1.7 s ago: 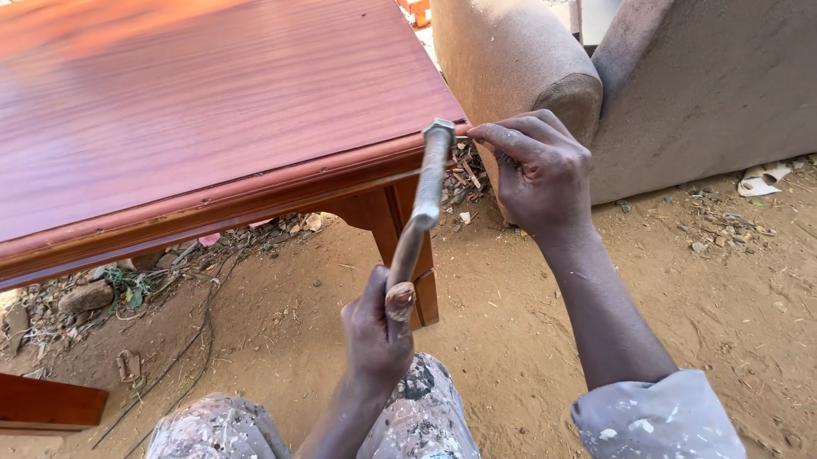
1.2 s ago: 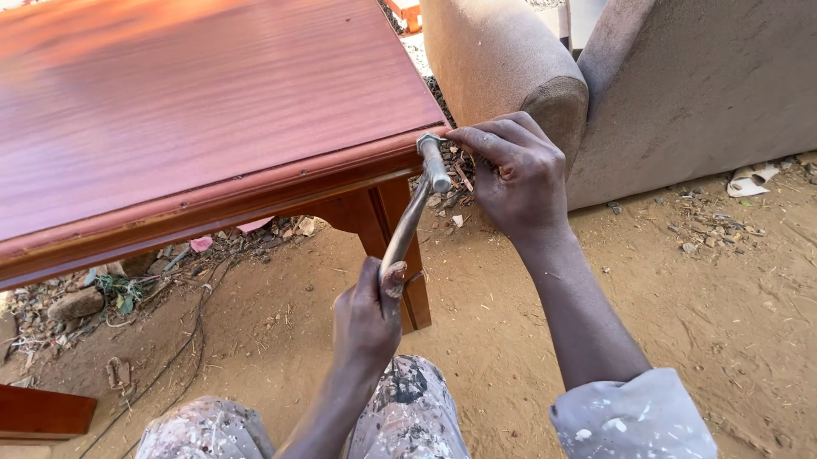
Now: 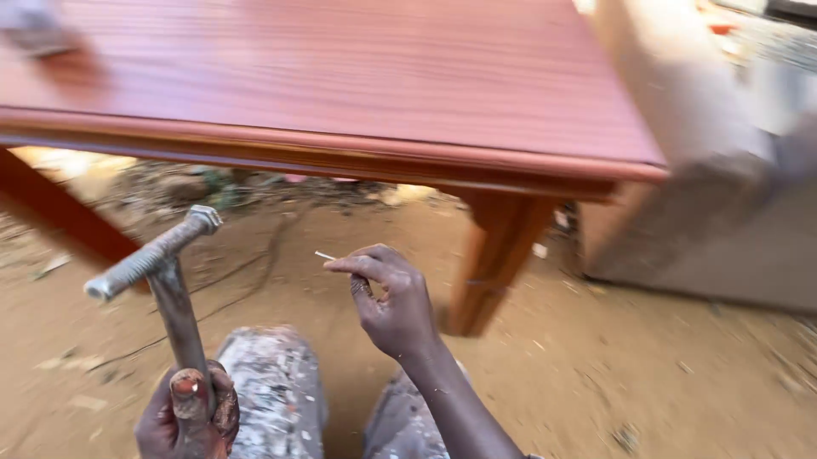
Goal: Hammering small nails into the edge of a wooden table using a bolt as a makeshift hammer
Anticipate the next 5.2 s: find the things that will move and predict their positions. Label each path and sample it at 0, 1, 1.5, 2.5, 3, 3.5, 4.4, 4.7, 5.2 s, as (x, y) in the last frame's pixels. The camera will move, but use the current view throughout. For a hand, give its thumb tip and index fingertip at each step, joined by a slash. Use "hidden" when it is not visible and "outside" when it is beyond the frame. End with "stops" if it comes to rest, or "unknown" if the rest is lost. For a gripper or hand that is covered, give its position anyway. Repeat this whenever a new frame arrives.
T-shaped metal bolt hammer: (176, 312) hidden hidden hidden hidden hidden outside outside hidden
small metal nail: (325, 256) (132, 354) hidden hidden hidden hidden hidden hidden hidden
small plastic container of reddish-brown filler: (34, 26) (34, 26) outside outside outside outside outside outside outside
right hand: (355, 272)/(328, 267) (141, 348)/(136, 338) outside outside (4, 354)/outside outside outside outside outside

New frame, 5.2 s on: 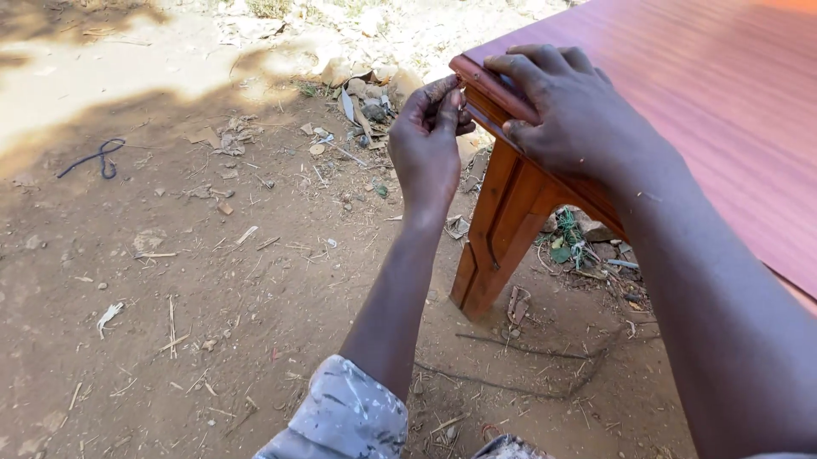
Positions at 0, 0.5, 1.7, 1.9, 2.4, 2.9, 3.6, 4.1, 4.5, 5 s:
left hand: (459, 94)/(457, 85) (468, 101)/(470, 79) (470, 96)/(473, 69) (473, 116)/(476, 92) (529, 191)/(517, 166) (581, 182)/(575, 154) (577, 194)/(582, 166) (567, 193)/(551, 167) (584, 231)/(582, 202) (571, 193)/(579, 159)
right hand: (511, 129)/(489, 59) (515, 127)/(490, 59) (513, 128)/(495, 56) (499, 124)/(494, 56) (624, 94)/(587, 88) (657, 140)/(623, 135) (667, 127)/(628, 131) (689, 124)/(639, 136) stops

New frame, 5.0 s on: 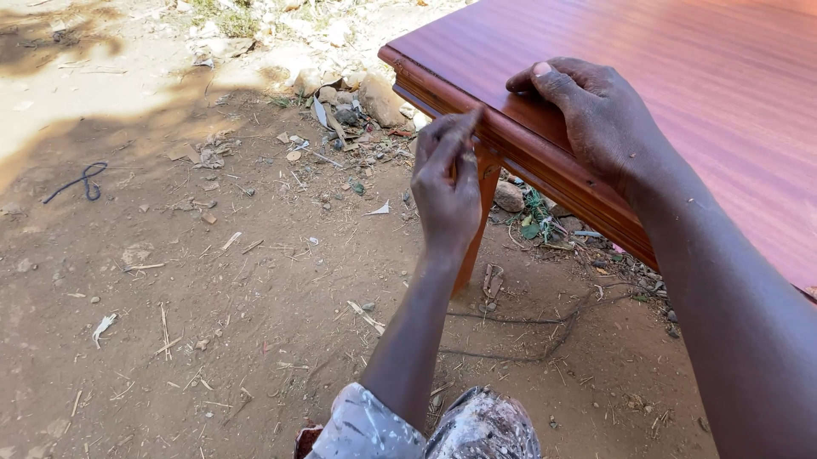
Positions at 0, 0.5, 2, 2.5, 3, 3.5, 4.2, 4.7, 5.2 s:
left hand: (470, 143)/(470, 113) (524, 180)/(524, 191) (576, 211)/(582, 189) (573, 205)/(592, 177) (575, 230)/(588, 205) (711, 326)/(705, 294) (751, 336)/(761, 306) (749, 339)/(789, 311) outside/(812, 429)
right hand: (539, 71)/(513, 90) (578, 69)/(537, 93) (629, 91)/(584, 122) (627, 92)/(581, 124) (626, 94)/(582, 125) outside/(747, 183) outside outside outside

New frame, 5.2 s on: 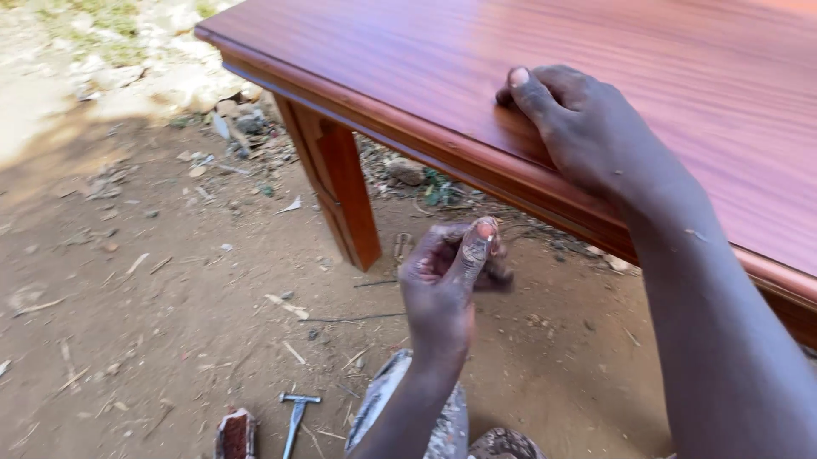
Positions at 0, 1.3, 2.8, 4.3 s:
left hand: (482, 232)/(484, 229) (571, 266)/(607, 217) (785, 296)/(790, 275) outside
right hand: (520, 78)/(509, 111) (804, 145)/(758, 177) outside outside

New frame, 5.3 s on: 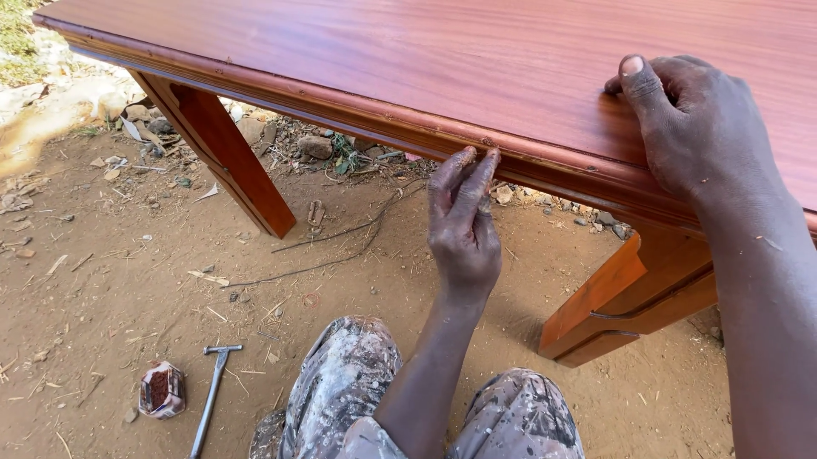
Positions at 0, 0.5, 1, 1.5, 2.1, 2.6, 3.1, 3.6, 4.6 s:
left hand: (473, 193)/(481, 156) (469, 188)/(481, 154) (573, 222)/(568, 175) (599, 234)/(600, 188) (568, 216)/(592, 183) (611, 237)/(622, 216) (716, 226)/(762, 211) (703, 248)/(752, 232) (736, 278)/(768, 246)
right hand: (630, 58)/(611, 96) (630, 58)/(610, 98) (634, 54)/(612, 95) (635, 54)/(614, 98) (639, 52)/(613, 95) (672, 81)/(643, 103) outside outside outside

